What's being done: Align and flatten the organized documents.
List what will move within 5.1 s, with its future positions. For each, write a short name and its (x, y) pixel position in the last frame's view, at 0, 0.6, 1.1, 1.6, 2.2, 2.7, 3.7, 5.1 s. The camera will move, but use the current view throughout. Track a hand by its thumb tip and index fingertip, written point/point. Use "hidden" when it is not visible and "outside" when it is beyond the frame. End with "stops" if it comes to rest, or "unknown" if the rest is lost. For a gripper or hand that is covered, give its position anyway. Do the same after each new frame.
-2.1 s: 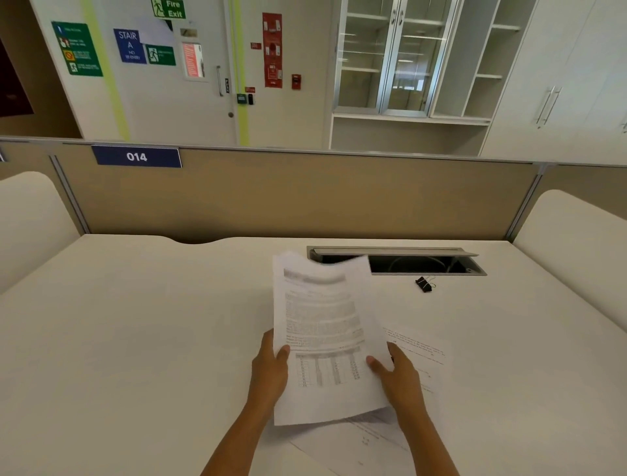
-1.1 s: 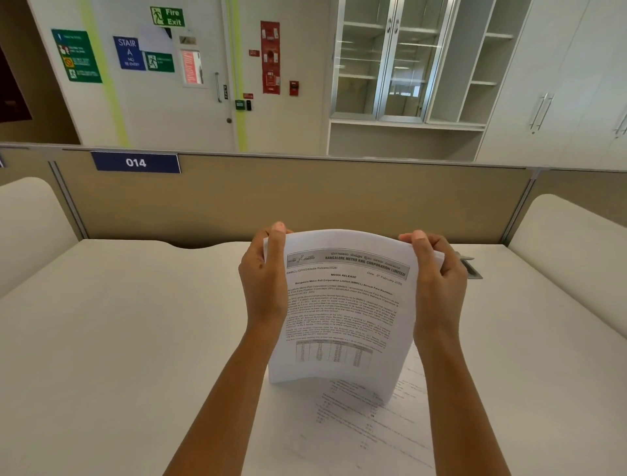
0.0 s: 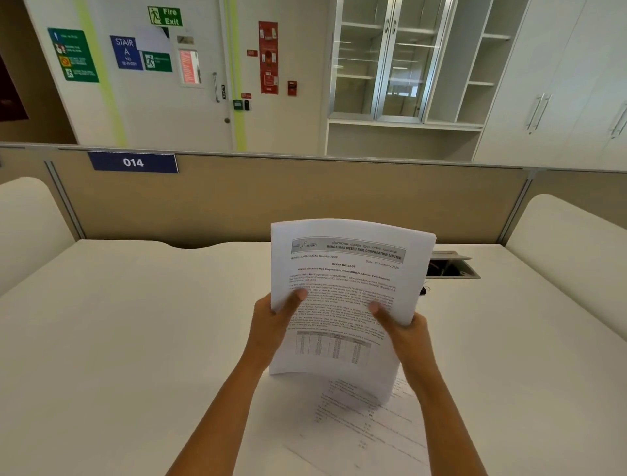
stack of printed papers: (341, 306) (338, 296) (331, 304) (285, 315) (274, 317) (280, 321) (283, 324) (312, 334)
single printed sheet: (362, 414) (362, 414) (362, 414) (368, 402) (380, 382) (383, 388) (396, 281) (307, 326)
left hand: (305, 290)/(306, 285) (304, 323)/(299, 307) (308, 328)/(307, 322) (271, 335)/(264, 332) (265, 332)/(259, 334) (269, 337)/(262, 332) (265, 340)/(258, 328) (265, 338)/(266, 326)
right hand: (371, 305)/(373, 297) (353, 334)/(358, 320) (356, 336)/(365, 326) (388, 393)/(441, 368) (400, 376)/(448, 358) (403, 390)/(446, 378) (444, 282)/(455, 267) (352, 333)/(357, 328)

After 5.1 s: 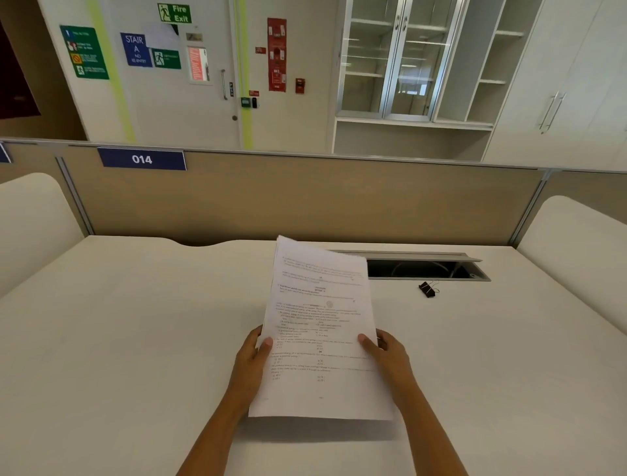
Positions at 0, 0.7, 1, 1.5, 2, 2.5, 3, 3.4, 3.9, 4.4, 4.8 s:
stack of printed papers: (319, 336) (341, 303) (344, 306) (345, 305) (342, 307) (338, 297) (321, 282) (308, 314) (318, 348) (320, 350) (338, 283)
single printed sheet: (319, 332) (340, 303) (344, 306) (345, 305) (342, 307) (338, 297) (321, 282) (308, 314) (319, 348) (320, 350) (338, 283)
left hand: (272, 339)/(273, 326) (282, 250)/(285, 246) (270, 208)/(289, 225) (277, 214)/(287, 230) (281, 226)/(282, 224) (289, 298)/(287, 287) (281, 300)/(281, 287) (296, 335)/(284, 327) (241, 352)/(229, 335) (247, 336)/(244, 340) (270, 295)/(269, 284)
right hand: (360, 336)/(365, 330) (394, 270)/(398, 268) (425, 220)/(410, 245) (412, 218)/(413, 229) (413, 236)/(403, 243) (361, 329)/(361, 320) (367, 328)/(368, 318) (332, 336)/(347, 319) (367, 354)/(392, 341) (378, 354)/(385, 345) (400, 312)/(404, 304)

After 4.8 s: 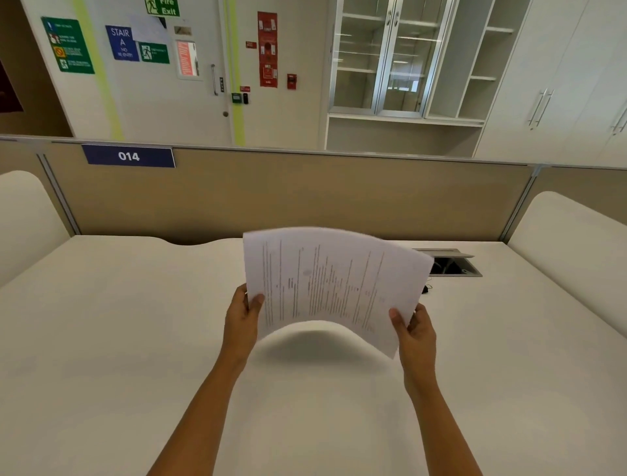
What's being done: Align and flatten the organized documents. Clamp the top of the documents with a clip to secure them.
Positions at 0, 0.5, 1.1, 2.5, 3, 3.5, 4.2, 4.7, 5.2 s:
stack of printed papers: (331, 282) (328, 292) (330, 298) (318, 336) (319, 330) (322, 332) (323, 332) (323, 331) (323, 344)
single printed sheet: (331, 282) (328, 292) (330, 298) (318, 336) (319, 330) (322, 332) (323, 332) (323, 331) (323, 344)
black binder clip: (425, 290) (425, 290) (425, 290) (425, 290) (425, 290) (417, 280) (414, 280) (410, 280) (368, 279)
left hand: (262, 294)/(261, 283) (266, 316)/(264, 303) (265, 300)/(264, 297) (269, 304)/(271, 298) (270, 306)/(274, 302) (272, 306)/(277, 300) (273, 305)/(278, 298) (272, 305)/(278, 299) (271, 315)/(278, 313)
right hand: (393, 309)/(397, 301) (384, 321)/(386, 307) (370, 340)/(377, 327) (358, 343)/(361, 329) (400, 308)/(404, 299) (432, 280)/(440, 277) (426, 277)/(431, 278) (419, 275)/(422, 277) (373, 273)/(374, 277)

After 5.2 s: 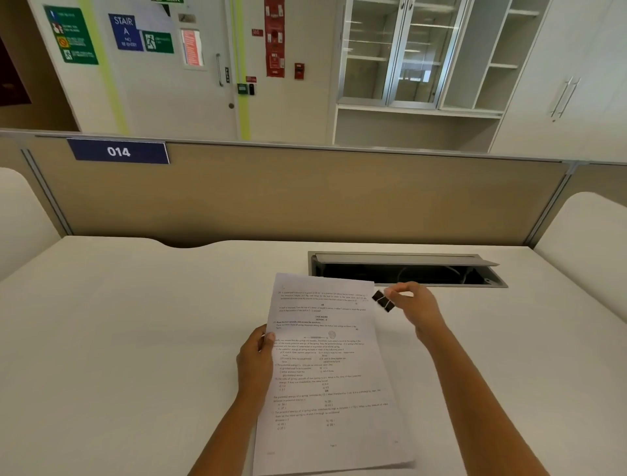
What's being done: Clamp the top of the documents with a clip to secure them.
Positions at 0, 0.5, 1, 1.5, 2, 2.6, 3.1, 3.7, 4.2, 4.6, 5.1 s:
stack of printed papers: (328, 368) (329, 396) (329, 399) (328, 399) (329, 398) (329, 398) (330, 404) stops
single printed sheet: (328, 368) (329, 396) (329, 399) (328, 399) (329, 398) (329, 398) (330, 404) stops
black binder clip: (383, 300) (346, 344) (353, 362) (354, 364) (357, 363) (353, 360) (312, 313) (312, 314) (305, 325) (300, 325) (301, 309)
left hand: (270, 334)/(278, 331) (267, 356)/(275, 351) (267, 357)/(275, 353) (266, 358)/(274, 352) (266, 358)/(274, 351) (267, 358)/(275, 349) (270, 361)/(278, 353) stops
right hand: (387, 288)/(388, 291) (347, 332)/(352, 332) (340, 354)/(353, 336) (350, 371)/(352, 338) (354, 366)/(361, 340) (355, 365)/(364, 341) (318, 312)/(324, 293) (326, 312)/(327, 290) (317, 320)/(315, 297) (312, 319)/(310, 295) (300, 336)/(302, 272)

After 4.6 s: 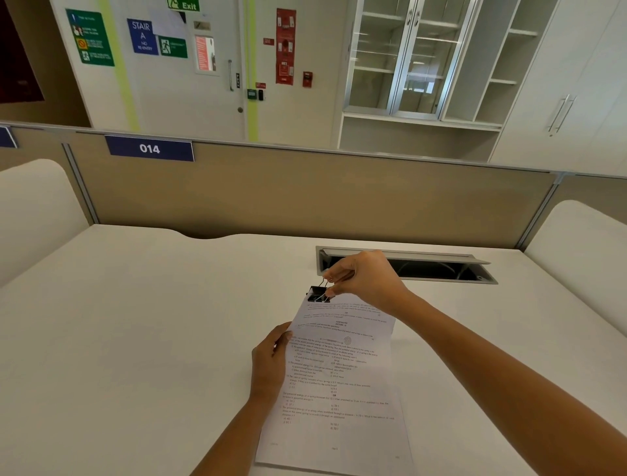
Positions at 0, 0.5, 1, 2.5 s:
stack of printed papers: (338, 375) (338, 372) (326, 350) (280, 280)
single printed sheet: (338, 375) (338, 372) (326, 350) (280, 280)
black binder clip: (318, 293) (315, 288) (275, 270) (256, 231)
left hand: (288, 336)/(292, 325) (287, 334)/(293, 325) (274, 324)/(280, 318) (237, 283)/(235, 277)
right hand: (326, 292)/(325, 273) (316, 305)/(318, 255) (367, 350)/(375, 333) (314, 287)/(324, 276)

